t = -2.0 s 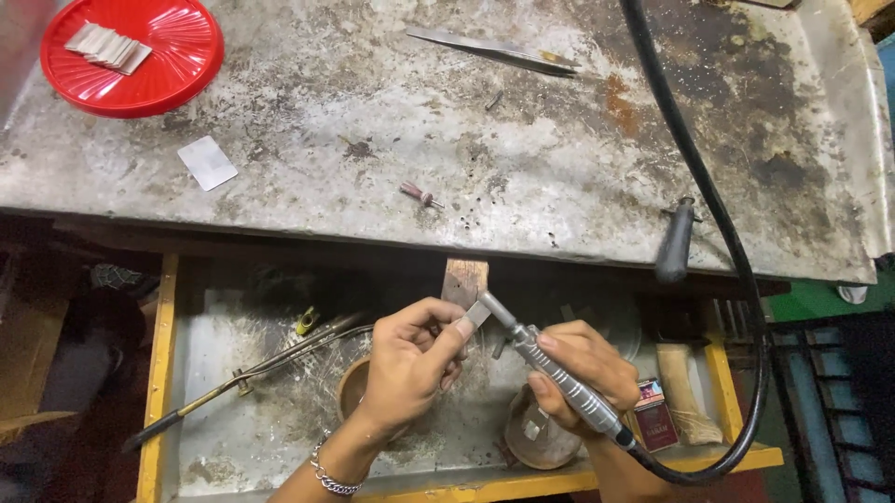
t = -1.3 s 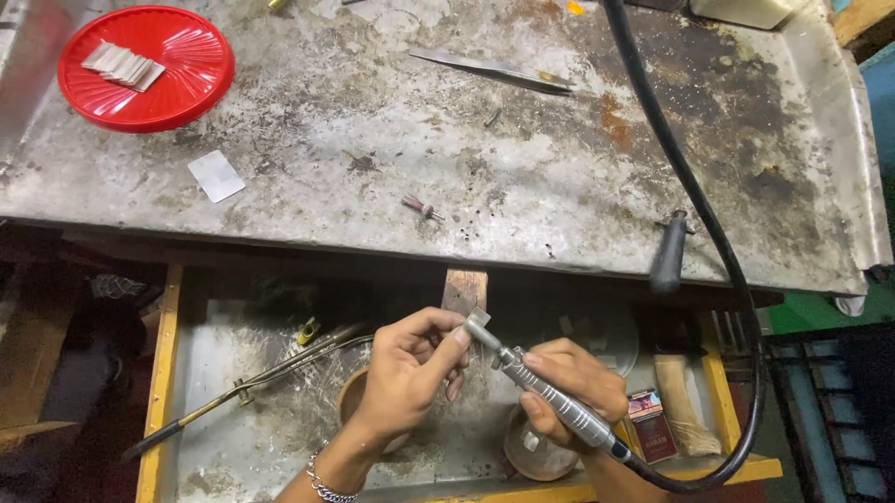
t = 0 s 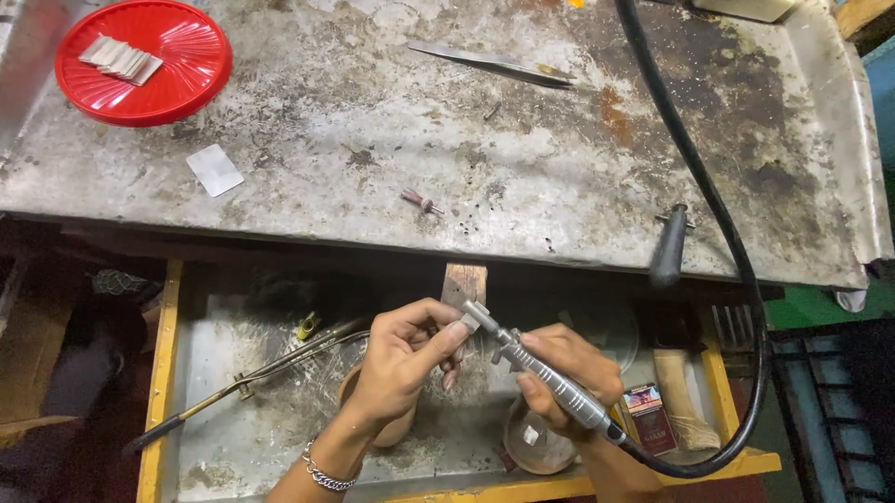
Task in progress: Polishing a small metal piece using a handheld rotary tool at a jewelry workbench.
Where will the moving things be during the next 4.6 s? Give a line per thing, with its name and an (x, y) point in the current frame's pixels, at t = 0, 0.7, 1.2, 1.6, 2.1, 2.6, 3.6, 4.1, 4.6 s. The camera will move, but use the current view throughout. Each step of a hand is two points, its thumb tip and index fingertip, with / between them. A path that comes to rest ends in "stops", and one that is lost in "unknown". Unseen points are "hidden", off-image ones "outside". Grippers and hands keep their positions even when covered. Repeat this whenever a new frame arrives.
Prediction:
silver rotary tool handpiece with black flexible shaft: (554, 381) (545, 387) (558, 382) (563, 391) (562, 385) (555, 385) (550, 393) (536, 396) (542, 386)
right hand: (518, 376)/(521, 343) (513, 377)/(514, 343) (524, 368)/(530, 342) (531, 383)/(544, 355) (528, 375)/(539, 347) (521, 376)/(532, 348) (516, 382)/(526, 353) (505, 385)/(514, 354) (508, 377)/(519, 346)

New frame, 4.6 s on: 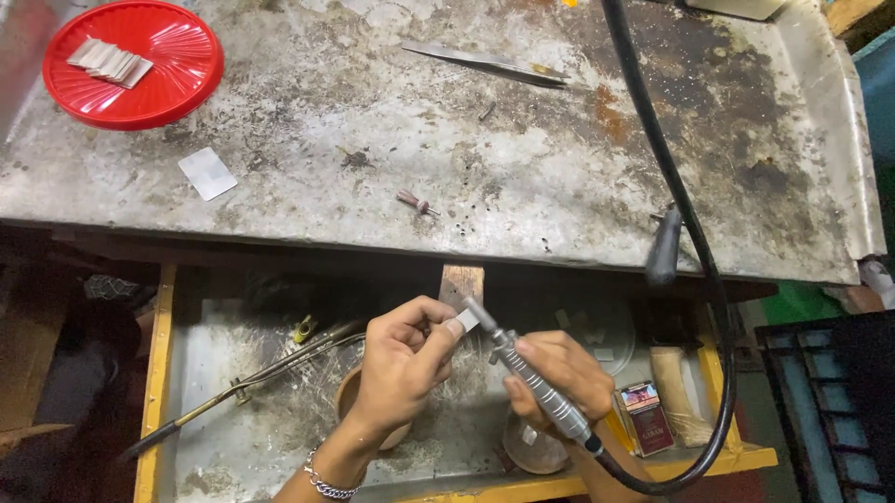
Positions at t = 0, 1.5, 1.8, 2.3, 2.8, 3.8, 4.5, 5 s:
silver rotary tool handpiece with black flexible shaft: (541, 387) (597, 366) (598, 382) (607, 384) (616, 385) (651, 396) (701, 404) (685, 415)
small rectangular metal piece: (467, 320) (518, 352) (526, 363) (536, 369) (536, 369) (571, 373) (573, 427) hidden
left hand: (460, 321)/(458, 339) (510, 366)/(513, 368) (511, 373)/(515, 379) (510, 367)/(521, 373) (517, 366)/(512, 390) (536, 369)/(539, 373) (562, 439)/(559, 444) (607, 348)/(616, 326)
right hand: (507, 378)/(518, 347) (551, 356)/(569, 362) (545, 374)/(575, 376) (550, 376)/(578, 382) (561, 371)/(580, 377) (599, 399)/(619, 391) (663, 396)/(660, 384) (646, 404)/(648, 391)

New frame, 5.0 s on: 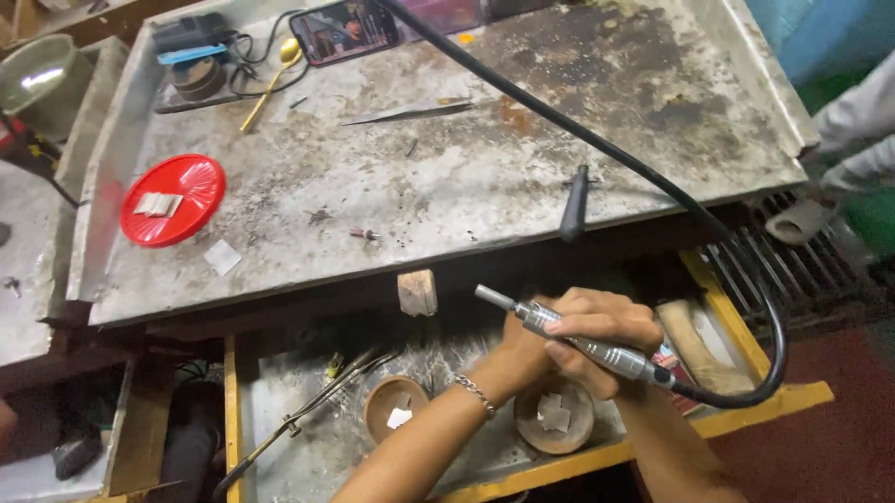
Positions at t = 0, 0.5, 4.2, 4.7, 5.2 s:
silver rotary tool handpiece with black flexible shaft: (583, 342) (567, 342) (561, 298) (552, 290) (496, 248)
right hand: (549, 342)/(546, 330) (535, 344)/(535, 324) (553, 299)/(543, 287) (546, 293)/(536, 282) (474, 262)/(472, 246)

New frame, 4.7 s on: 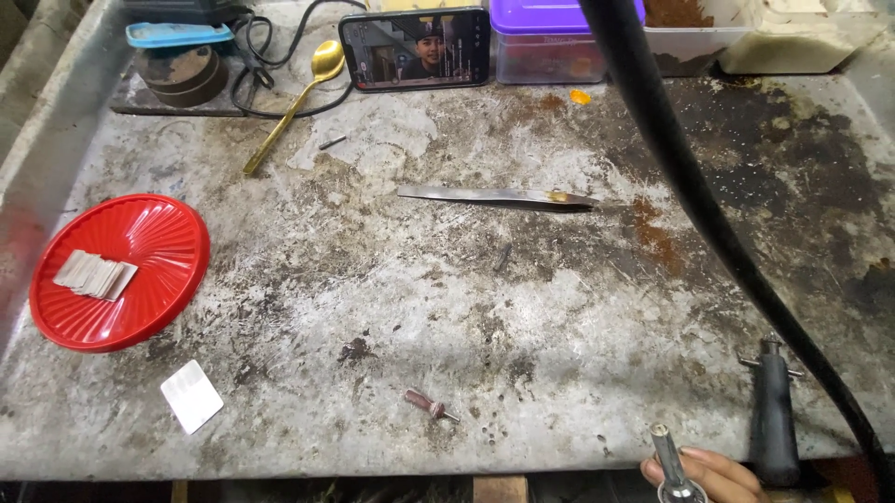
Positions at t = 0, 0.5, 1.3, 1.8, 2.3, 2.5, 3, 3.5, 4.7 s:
silver rotary tool handpiece with black flexible shaft: (677, 488) outside outside outside outside outside outside outside outside
right hand: (668, 489)/(649, 463) outside outside outside outside outside outside outside outside

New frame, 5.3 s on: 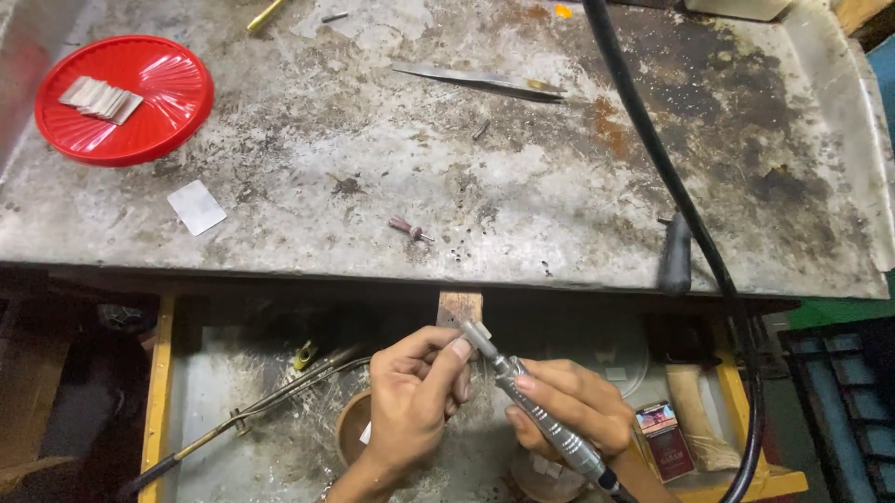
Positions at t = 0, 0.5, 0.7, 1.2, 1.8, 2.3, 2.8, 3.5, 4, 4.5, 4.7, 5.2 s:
right hand: (509, 406)/(519, 381) (521, 399)/(536, 379) (503, 412)/(512, 385) (527, 400)/(546, 374) (508, 407)/(518, 376) (513, 405)/(532, 376) (512, 395)/(528, 371) (502, 414)/(515, 381) (525, 400)/(542, 373) (511, 404)/(525, 373) (503, 395)/(517, 368) (503, 394)/(517, 367)

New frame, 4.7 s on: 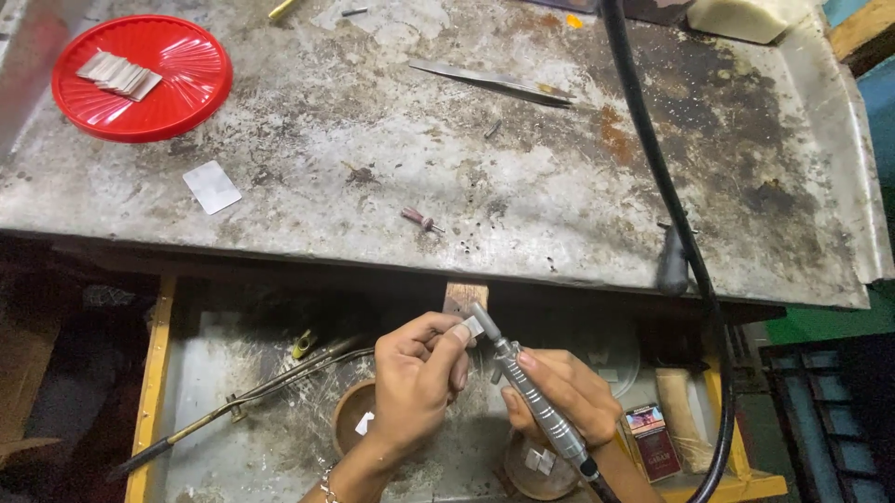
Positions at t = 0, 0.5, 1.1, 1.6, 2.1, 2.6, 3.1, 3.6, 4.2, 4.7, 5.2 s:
right hand: (505, 386)/(521, 359) (505, 385)/(520, 358) (510, 381)/(527, 357) (502, 397)/(519, 372) (500, 392)/(517, 368) (506, 393)/(524, 359) (520, 399)/(539, 369) (516, 385)/(534, 357) (511, 387)/(529, 363) stops

